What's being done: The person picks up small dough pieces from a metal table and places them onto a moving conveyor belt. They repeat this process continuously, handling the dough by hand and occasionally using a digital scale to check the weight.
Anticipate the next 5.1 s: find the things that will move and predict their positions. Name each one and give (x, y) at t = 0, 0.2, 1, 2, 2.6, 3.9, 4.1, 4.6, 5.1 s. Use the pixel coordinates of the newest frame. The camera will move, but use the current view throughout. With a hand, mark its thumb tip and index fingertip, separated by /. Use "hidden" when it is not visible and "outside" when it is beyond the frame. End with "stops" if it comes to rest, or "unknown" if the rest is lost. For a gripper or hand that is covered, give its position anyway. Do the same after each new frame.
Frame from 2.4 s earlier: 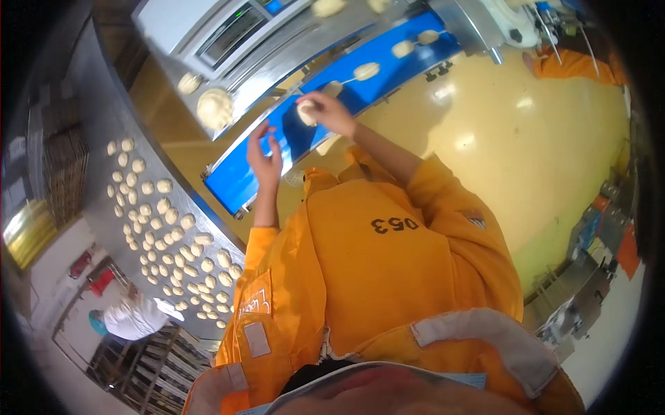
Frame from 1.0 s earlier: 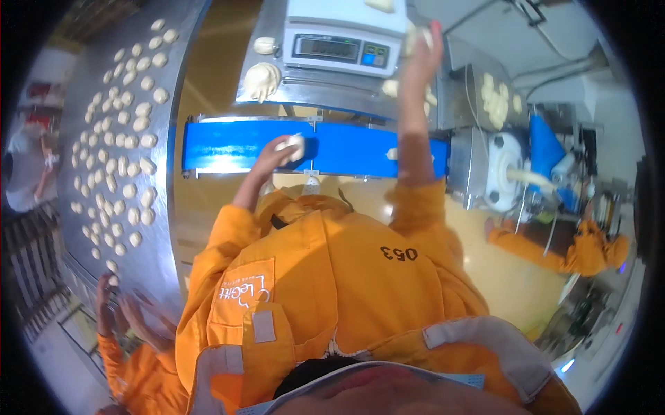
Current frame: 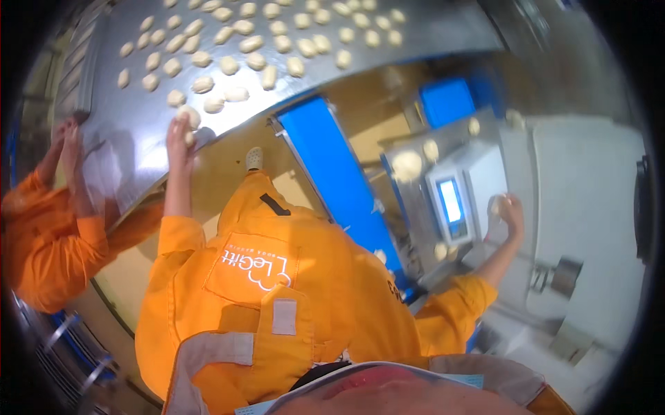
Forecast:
pale oval dough piece: (498, 205) (503, 115) (158, 124) hidden hidden hidden hidden hidden hidden
pale oval dough piece: (189, 137) (128, 143) hidden hidden hidden hidden hidden hidden hidden
pale oval dough piece: (188, 116) (131, 130) (121, 111) (292, 71) hidden hidden hidden hidden hidden
pale oval dough piece: hidden hidden hidden (370, 205) (395, 276) (494, 210) (494, 210) (493, 209) (428, 55)
pale oval dough piece: hidden hidden hidden (383, 226) (380, 235) (336, 201) (329, 192) (308, 171) (236, 101)
pale oval dough piece: hidden hidden hidden (391, 259) (391, 259) (348, 200) (341, 186) (318, 172) (248, 99)
pale oval dough piece: hidden hidden hidden (398, 277) (398, 277) (448, 246) (373, 248) hidden hidden
left hand: (183, 115)/(184, 115) (130, 126)/(130, 128) (126, 109)/(119, 98) (284, 77)/(302, 61) (363, 229)/(376, 232) (343, 200)/(341, 191) (334, 186)/(333, 176) (315, 173)/(315, 167) (254, 105)/(255, 101)
right hand: (502, 195)/(502, 195) (511, 108)/(503, 101) (168, 133)/(157, 129) (341, 164)/(348, 152) (394, 275)/(396, 270) (444, 238)/(460, 239) (374, 247)/(374, 234) (489, 203)/(499, 201) (420, 55)/(427, 48)

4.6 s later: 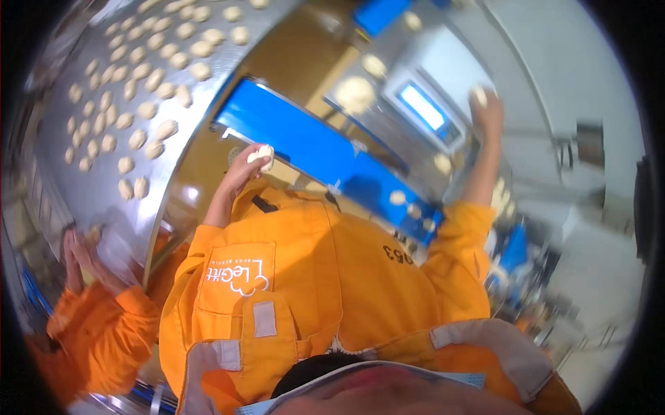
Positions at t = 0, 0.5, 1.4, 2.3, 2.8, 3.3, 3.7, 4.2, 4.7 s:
pale oval dough piece: (479, 98) outside (95, 35) hidden hidden hidden hidden hidden hidden
pale oval dough piece: (256, 160) (155, 145) (49, 149) hidden hidden hidden hidden hidden hidden
pale oval dough piece: (266, 156) (164, 136) (45, 138) hidden hidden hidden hidden hidden hidden
pale oval dough piece: hidden hidden hidden (349, 151) (354, 161) (408, 206) (399, 217) (434, 165) (475, 91)
pale oval dough piece: hidden hidden hidden (375, 179) (375, 179) (357, 164) (340, 166) (316, 169) (249, 175)
pale oval dough piece: hidden hidden hidden (395, 197) (395, 197) (395, 197) (377, 187) (346, 166) (259, 154)
pale oval dough piece: hidden hidden hidden (421, 212) (421, 212) hidden hidden hidden (354, 195)
left hand: (268, 157)/(267, 150) (174, 135)/(176, 130) (55, 138)/(56, 139) (100, 73)/(86, 74) (335, 158)/(355, 146) (355, 166)/(365, 165) (360, 183)/(369, 173) (336, 166)/(338, 160) (247, 155)/(252, 158)
right hand: (471, 94)/(482, 86) outside (92, 36)/(84, 32) (302, 139)/(297, 128) (337, 158)/(343, 146) (404, 207)/(417, 195) (400, 213)/(406, 212) (492, 103)/(507, 92) (354, 198)/(353, 180)

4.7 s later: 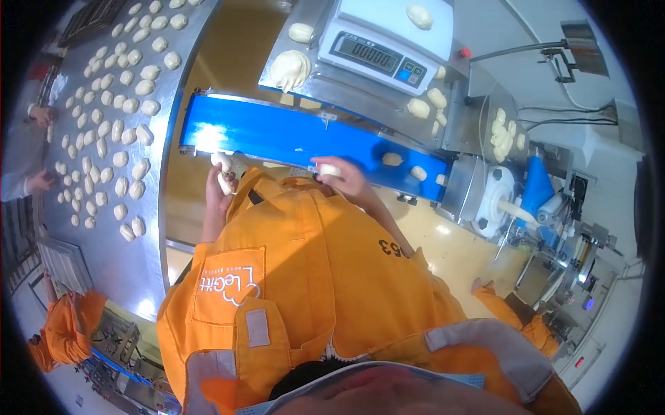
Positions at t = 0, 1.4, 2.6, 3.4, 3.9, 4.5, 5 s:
pale oval dough piece: (420, 16) (109, 223) hidden hidden hidden hidden hidden
pale oval dough piece: (226, 183) (105, 281) hidden hidden hidden hidden hidden
pale oval dough piece: (221, 162) (85, 284) hidden hidden hidden hidden hidden
pale oval dough piece: hidden hidden (227, 124) (400, 175) (393, 160) (378, 159) (356, 158)
pale oval dough piece: hidden hidden (240, 131) (355, 155) (359, 135) (298, 143) (244, 153)
pale oval dough piece: hidden hidden (373, 156) (373, 156) (373, 156) (340, 142) (247, 135)
left hand: (218, 164)/(224, 165) (90, 275)/(95, 277) (47, 164)/(47, 164) (321, 159)/(336, 154) (339, 136)/(345, 127) (333, 152)/(334, 141) (244, 142)/(243, 136)
right hand: (325, 174)/(318, 156) (114, 236)/(103, 234) (181, 144)/(172, 137) (402, 175)/(404, 167) (383, 163)/(391, 156) (426, 48)/(443, 28) (342, 167)/(335, 154)

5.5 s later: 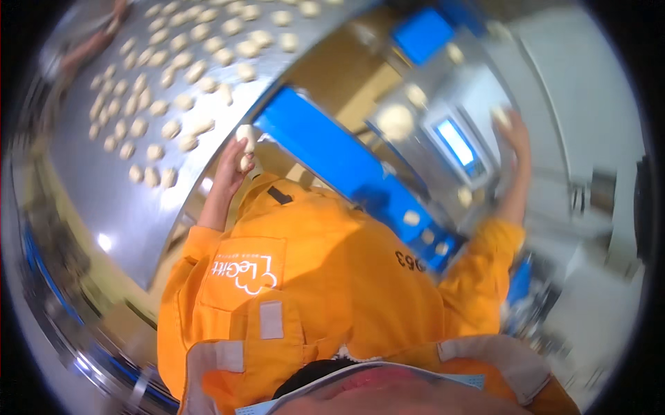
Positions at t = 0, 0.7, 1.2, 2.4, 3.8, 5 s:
pale oval dough piece: (501, 116) (139, 6) (120, 25) hidden hidden hidden
pale oval dough piece: (246, 162) (88, 206) hidden (249, 82) hidden hidden
pale oval dough piece: (245, 137) (80, 203) (67, 165) (267, 65) hidden hidden
pale oval dough piece: hidden hidden hidden (382, 179) (506, 207) (503, 141)
pale oval dough piece: hidden hidden hidden (402, 205) (389, 192) (305, 182)
left hand: (244, 139)/(244, 136) (91, 208)/(93, 204) (80, 167)/(82, 168) (244, 82)/(255, 61) (383, 196)/(385, 183) (307, 187)/(305, 179)
right hand: (496, 118)/(505, 107) (153, 9)/outside (135, 24)/(133, 14) (361, 179)/(369, 168) (502, 216)/(514, 208) (499, 155)/(506, 128)

